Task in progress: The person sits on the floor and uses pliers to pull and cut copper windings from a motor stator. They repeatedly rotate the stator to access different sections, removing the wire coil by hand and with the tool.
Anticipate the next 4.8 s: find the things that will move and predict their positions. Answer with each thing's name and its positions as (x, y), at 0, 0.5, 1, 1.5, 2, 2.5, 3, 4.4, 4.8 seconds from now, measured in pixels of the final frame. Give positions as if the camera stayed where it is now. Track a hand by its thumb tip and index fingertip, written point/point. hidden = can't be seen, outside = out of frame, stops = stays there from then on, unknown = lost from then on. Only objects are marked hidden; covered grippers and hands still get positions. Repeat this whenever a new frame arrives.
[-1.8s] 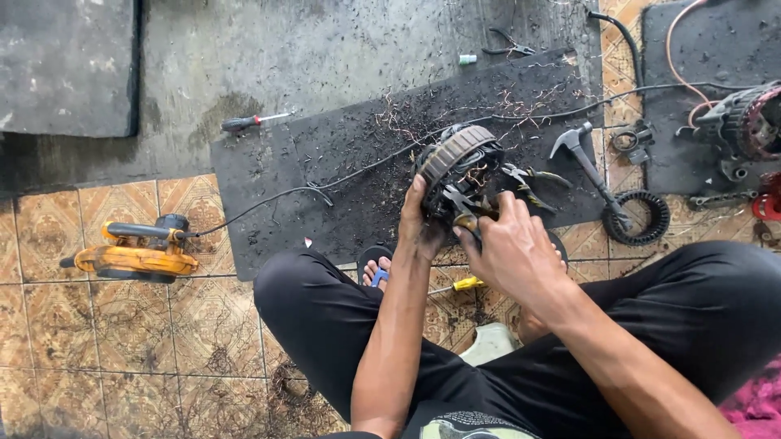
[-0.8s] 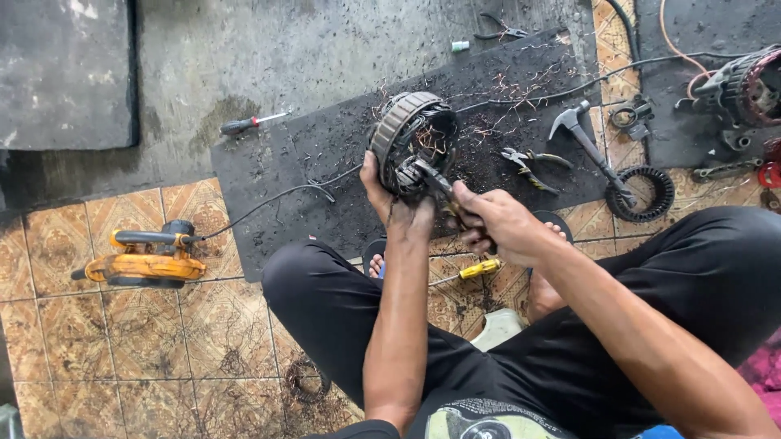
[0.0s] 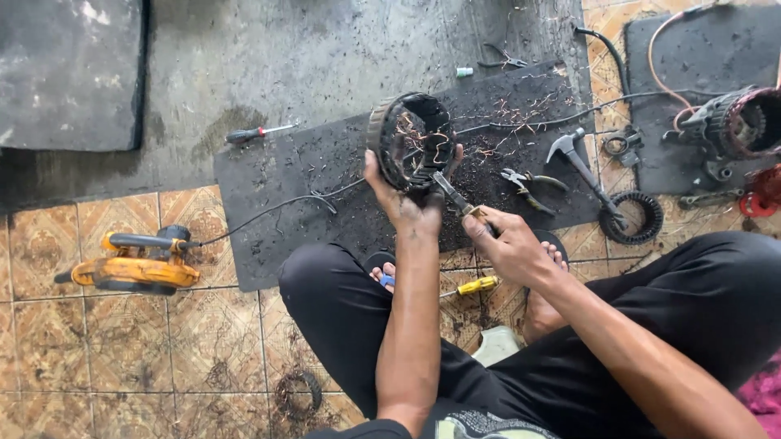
ring-shaped motor stator: (411, 143) (446, 158) (453, 160) (421, 156) (461, 166) (477, 186) (523, 221) (438, 190) (446, 186)
combination pliers with yellow-black handles: (467, 210) (486, 203) (484, 217) (473, 217) (493, 213) (569, 162) (607, 183) (506, 228) (501, 230)
left hand: (362, 140)/(399, 120) (408, 169)/(422, 143) (424, 182)/(428, 139) (364, 161)/(405, 141) (412, 175)/(440, 151) (417, 205)/(459, 167) (453, 229)/(486, 212) (401, 215)/(411, 151) (413, 204)/(418, 155)
right hand: (464, 215)/(484, 249) (488, 207)/(496, 238) (479, 239)/(496, 242) (484, 214)/(502, 253) (484, 196)/(498, 238) (523, 220)/(547, 188) (572, 245)/(586, 207) (490, 259)/(522, 246) (482, 258)/(510, 243)

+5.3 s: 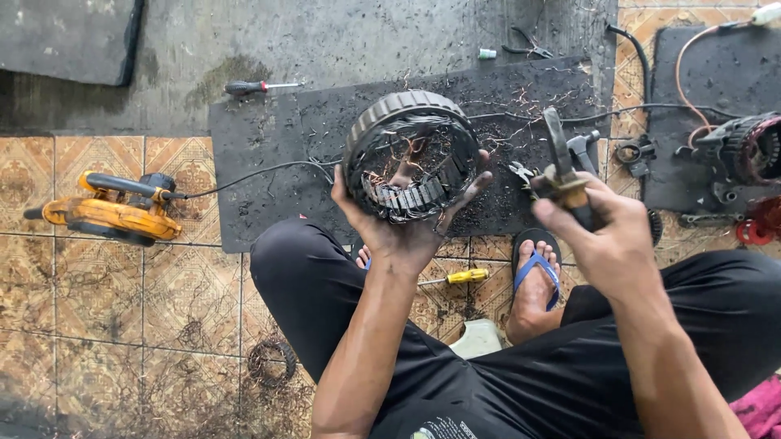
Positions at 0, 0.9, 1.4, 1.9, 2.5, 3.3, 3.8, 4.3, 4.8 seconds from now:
ring-shaped motor stator: (410, 156) (420, 154) (425, 154) (432, 149) (455, 153) (464, 157) (463, 148) (459, 152) (462, 162)
combination pliers with yellow-black handles: (566, 180) (515, 196) (506, 197) (539, 192) (495, 212) (500, 210) (502, 198) (498, 200) (491, 205)
left hand: (341, 167)/(422, 128) (355, 167)/(422, 141) (348, 162)/(421, 141) (384, 164)/(407, 130) (421, 165)/(412, 146) (417, 159)/(440, 152) (431, 151)/(435, 144) (434, 151)/(436, 149) (419, 143)/(440, 142)
right hand: (534, 208)/(531, 199) (487, 204)/(494, 196) (489, 201)/(507, 213) (515, 213)/(539, 209) (472, 238)/(507, 223) (508, 180)/(516, 226) (489, 192)/(495, 216) (481, 219)/(507, 221) (479, 207)/(495, 231)

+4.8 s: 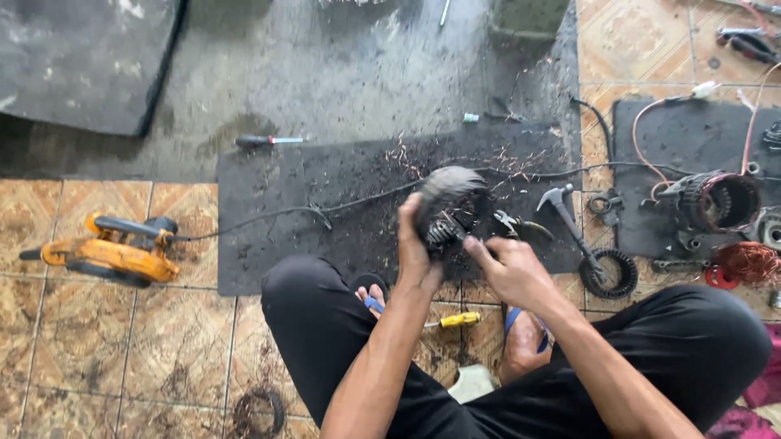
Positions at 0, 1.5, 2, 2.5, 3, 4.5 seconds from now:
ring-shaped motor stator: (451, 210) (457, 205) (440, 201) (449, 196) (454, 199) (417, 191)
left hand: (414, 193)/(432, 193) (425, 210)/(432, 194) (389, 203)/(411, 193) (399, 198)/(420, 185) (419, 204)/(424, 188) (373, 198)/(397, 180)
right hand: (467, 249)/(483, 272) (465, 266)/(483, 270) (470, 249)/(477, 282) (482, 237)/(488, 270) (470, 267)/(487, 278) (489, 270)/(491, 272)

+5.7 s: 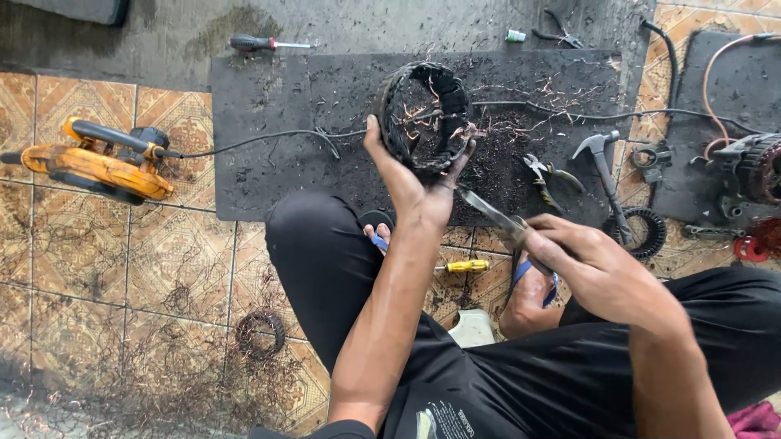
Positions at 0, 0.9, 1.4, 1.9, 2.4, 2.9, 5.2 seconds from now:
ring-shaped motor stator: (425, 118) (487, 134) (427, 110) (441, 118) (521, 167) (518, 163) (380, 113)
combination pliers with yellow-black handles: (515, 229) (546, 207) (567, 241) (600, 251) (572, 227) (570, 230) hidden
strand of copper winding wire: hidden (494, 204) (503, 185) (515, 196) hidden hidden hidden
left hand: (372, 121)/(405, 107) (414, 129)/(457, 113) (362, 117)/(418, 88) (368, 120)/(441, 98) (462, 147)/(499, 142) (470, 143)/(500, 144) (320, 134)/(388, 90)
right hand: (529, 238)/(520, 255) (556, 221)/(557, 253) (579, 261)/(572, 292) (611, 271)/(607, 289) (565, 247)/(568, 268) (563, 249)/(573, 272) unknown

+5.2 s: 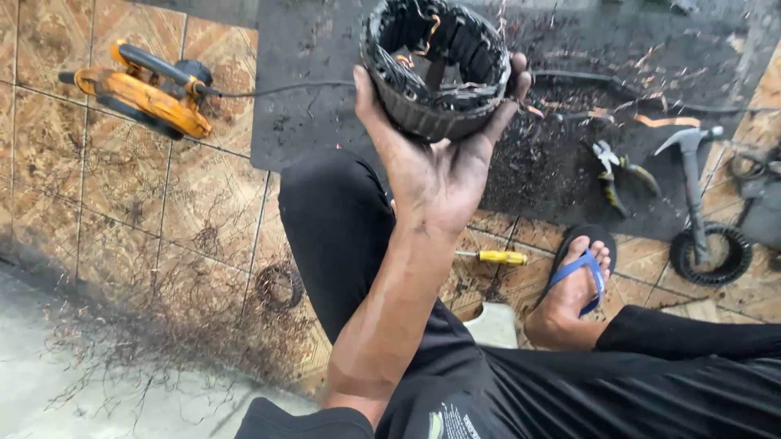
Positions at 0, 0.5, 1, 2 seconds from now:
ring-shaped motor stator: (436, 63) (443, 46) (447, 51) (646, 187)
left hand: (357, 81)/(451, 34) (348, 89)/(467, 15) (445, 115)/outside (629, 235)/(675, 244)

